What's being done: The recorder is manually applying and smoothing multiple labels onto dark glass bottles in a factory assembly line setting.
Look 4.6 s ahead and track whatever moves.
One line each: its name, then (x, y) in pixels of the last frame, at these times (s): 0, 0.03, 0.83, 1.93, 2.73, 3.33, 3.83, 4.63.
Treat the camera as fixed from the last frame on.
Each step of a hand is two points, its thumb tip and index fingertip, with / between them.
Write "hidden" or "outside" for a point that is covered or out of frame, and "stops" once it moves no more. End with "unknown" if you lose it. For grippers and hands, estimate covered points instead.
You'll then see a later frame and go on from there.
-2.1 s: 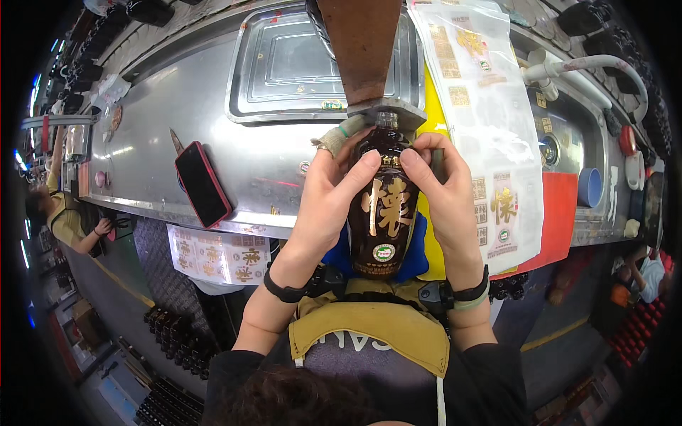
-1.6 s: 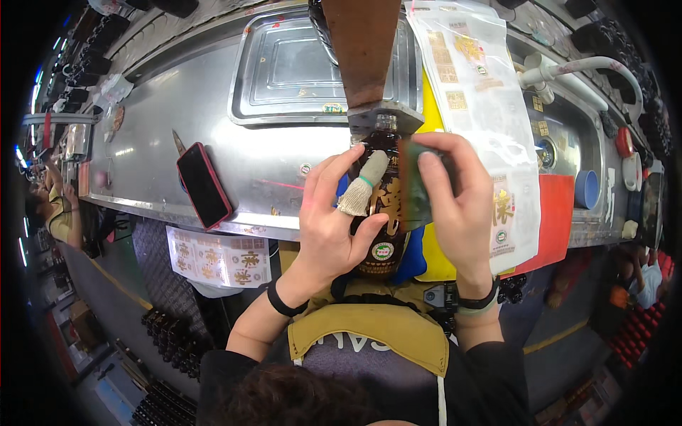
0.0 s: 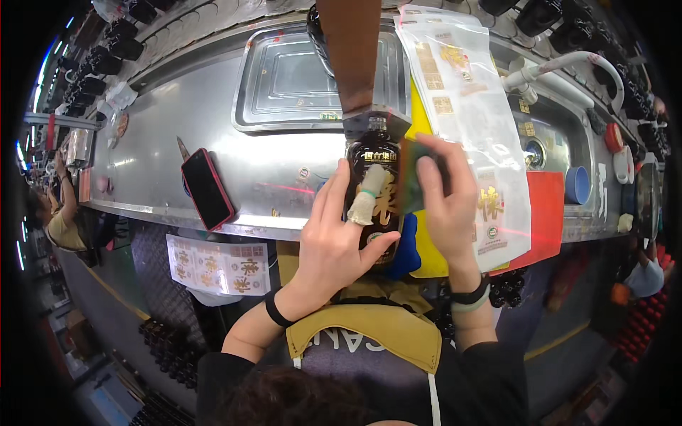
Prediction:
dark green squeegee card: (419, 178) (410, 181) (435, 181) (372, 241) (372, 229) (363, 283) (399, 245) (397, 249)
left hand: (395, 236)/(370, 184) (395, 237)/(369, 183) (402, 246)/(399, 191) (371, 246)/(358, 202) (368, 243)/(343, 195) (362, 244)/(343, 194) (367, 262)/(367, 240) (358, 234)/(346, 189)
right hand: (424, 156)/(421, 134) (417, 161)/(415, 141) (444, 173)/(442, 155) (391, 245)/(364, 247) (395, 240)/(386, 230) (393, 279)/(374, 282) (408, 244)/(421, 225) (406, 261)/(399, 264)

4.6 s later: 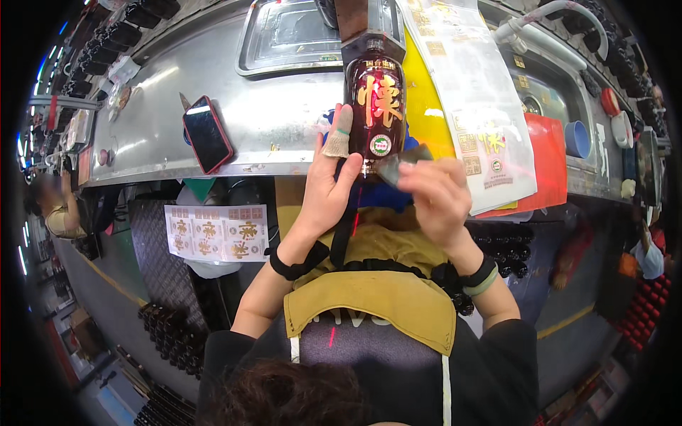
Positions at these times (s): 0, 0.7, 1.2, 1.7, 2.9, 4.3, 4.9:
dark green squeegee card: (401, 166) (405, 126) (407, 101) (432, 99) (369, 63) (429, 63) (361, 56)
left hand: (359, 158)/(346, 115) (315, 135)/(331, 109) (377, 137)/(347, 83) (397, 155)/(397, 111) (329, 74)/(333, 71) (327, 95)/(353, 107) (310, 63)/(347, 73)
right hand: (411, 183)/(403, 179) (379, 211)/(362, 201) (415, 82)/(420, 73) (439, 85)/(444, 80) (379, 66)/(369, 45) (432, 70)/(437, 55) (382, 47)/(371, 35)

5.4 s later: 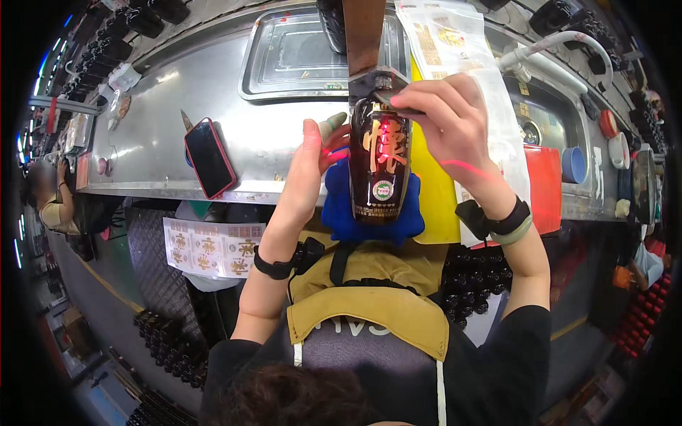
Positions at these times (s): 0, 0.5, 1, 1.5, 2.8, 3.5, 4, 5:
dark green squeegee card: (396, 104) (374, 234) (394, 186) (466, 179) (483, 164) (431, 154) stops
small square gold label: hidden hidden hidden hidden (453, 140) (389, 149) stops
left hand: (304, 120)/(341, 118) (284, 190)/(332, 142) (375, 216)/(353, 153) (371, 207)/(382, 153) (383, 214)/(352, 150) (378, 144)/(359, 106) (371, 138)/(360, 105) (373, 138)/(362, 107)
right hand: (412, 113)/(404, 101) (394, 244)/(379, 249) (409, 212)/(394, 201) (456, 169)/(463, 147) (465, 149)/(469, 137) (399, 140)/(411, 136) stops

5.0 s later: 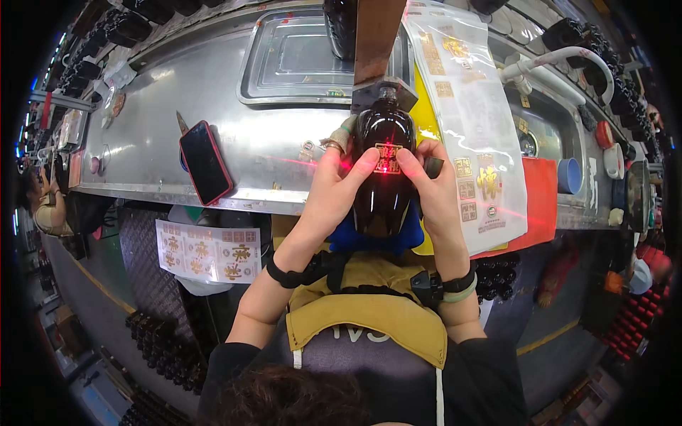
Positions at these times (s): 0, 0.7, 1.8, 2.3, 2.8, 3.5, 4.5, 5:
dark green squeegee card: (433, 167) (432, 168) (432, 168) (424, 176) (403, 211) (408, 207) (429, 166) (428, 164)
right hand: (398, 153)/(412, 153) (397, 157)/(412, 153) (395, 157)/(411, 153) (423, 154)/(421, 148) (402, 192)/(406, 179) (402, 194)/(408, 183) (397, 160)/(413, 152) (397, 160)/(412, 151)

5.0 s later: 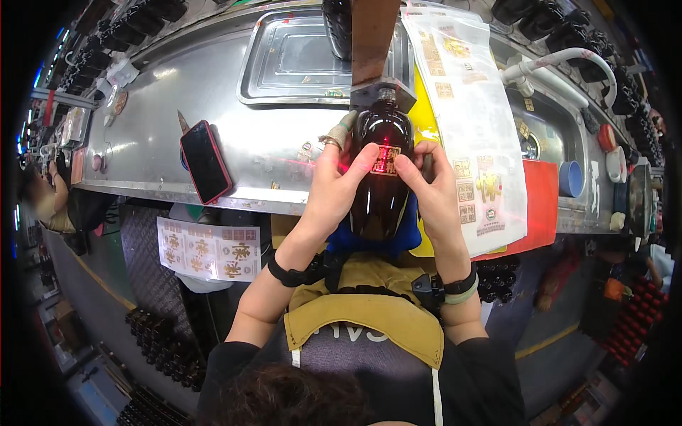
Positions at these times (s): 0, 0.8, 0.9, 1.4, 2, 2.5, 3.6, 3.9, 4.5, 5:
dark green squeegee card: (426, 166) (431, 157) (423, 138) (410, 163) (393, 193) hidden (485, 123) (381, 213) (391, 202) (391, 233)
left hand: (376, 146)/(361, 115) (390, 170)/(358, 119) (392, 171)/(359, 119) (280, 164)/(291, 131) (372, 134)/(366, 103) (328, 121)/(357, 112) (372, 224)/(341, 166) (367, 225)/(343, 164) (375, 228)/(344, 162) (374, 256)/(353, 195)
right hand: (395, 162)/(410, 152) (431, 146)/(435, 126) (430, 149)/(431, 123) (372, 186)/(349, 178) (412, 205)/(394, 211) (374, 168)/(362, 151) (478, 131)/(491, 121) (390, 227)/(373, 219) (403, 212)/(385, 214) (411, 231)/(412, 227)

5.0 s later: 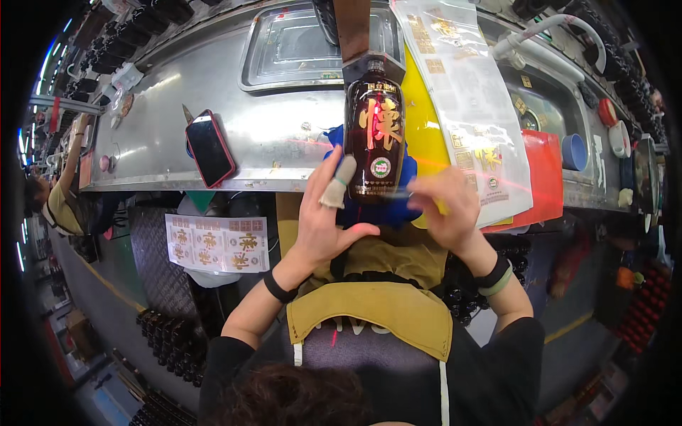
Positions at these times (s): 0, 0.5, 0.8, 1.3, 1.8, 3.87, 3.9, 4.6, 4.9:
dark glass bottle with gold lettering: (375, 133) (379, 124) (384, 124) (377, 123) (393, 156) (463, 336) (463, 334) hidden hidden
dark green squeegee card: (392, 195) (413, 143) (432, 136) (390, 66) (400, 65) hidden hidden hidden hidden
left hand: (378, 225)/(352, 160) (412, 199)/(381, 123) (405, 171)/(381, 100) (361, 125)/(338, 98) (369, 117)/(362, 109) (519, 157)/(522, 140) (527, 172)/(530, 155) unknown
right hand: (412, 193)/(412, 186) (421, 132)/(421, 122) (442, 125)/(438, 115) (396, 65)/(390, 55) (375, 62)/(383, 56) (466, 335)/(463, 338) (464, 334)/(461, 337) (534, 292)/(538, 289) (568, 245)/(572, 237)

